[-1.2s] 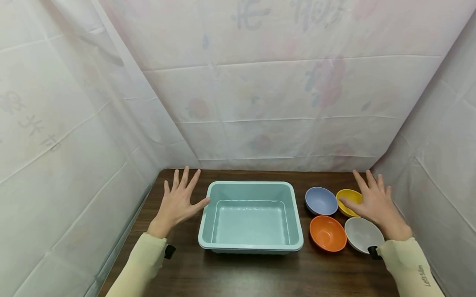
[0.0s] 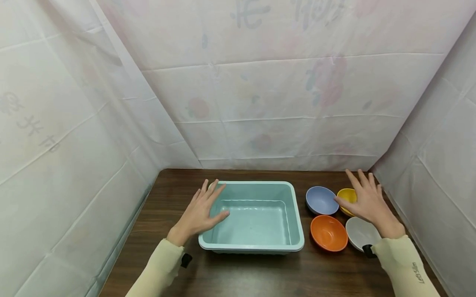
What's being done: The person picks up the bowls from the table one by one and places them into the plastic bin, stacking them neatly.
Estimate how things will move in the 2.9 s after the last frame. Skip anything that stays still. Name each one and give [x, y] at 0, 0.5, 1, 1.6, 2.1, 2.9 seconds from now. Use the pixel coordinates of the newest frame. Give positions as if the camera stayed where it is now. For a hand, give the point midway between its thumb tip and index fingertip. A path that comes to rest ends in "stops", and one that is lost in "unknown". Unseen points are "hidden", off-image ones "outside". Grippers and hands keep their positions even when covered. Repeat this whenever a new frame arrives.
left hand: [221, 199] [221, 203] [221, 210] stops
right hand: [336, 184] [330, 185] [323, 186] [317, 188] unknown

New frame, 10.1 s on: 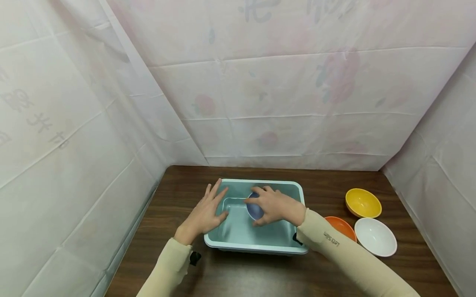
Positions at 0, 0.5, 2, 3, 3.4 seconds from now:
blue bowl: [261, 205] [259, 211] [258, 214] stops

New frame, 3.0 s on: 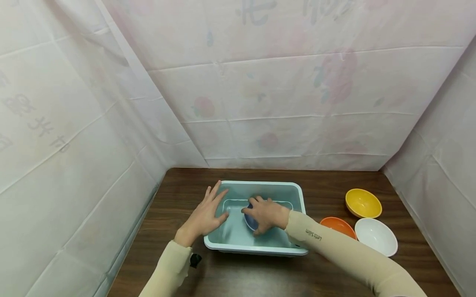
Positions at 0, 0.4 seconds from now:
right hand: [240, 224] [241, 215]

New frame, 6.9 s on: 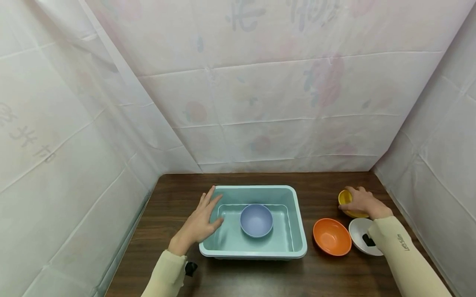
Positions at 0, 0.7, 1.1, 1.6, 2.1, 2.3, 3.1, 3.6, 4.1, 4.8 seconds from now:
yellow bowl: [354, 203] [355, 203] [355, 201] [351, 199] [346, 198] [345, 197] [340, 194] [337, 193] stops
right hand: [339, 200] [341, 199] [341, 196] [338, 195] [331, 194] [329, 193] [324, 190] [322, 190] [321, 190] [317, 188]

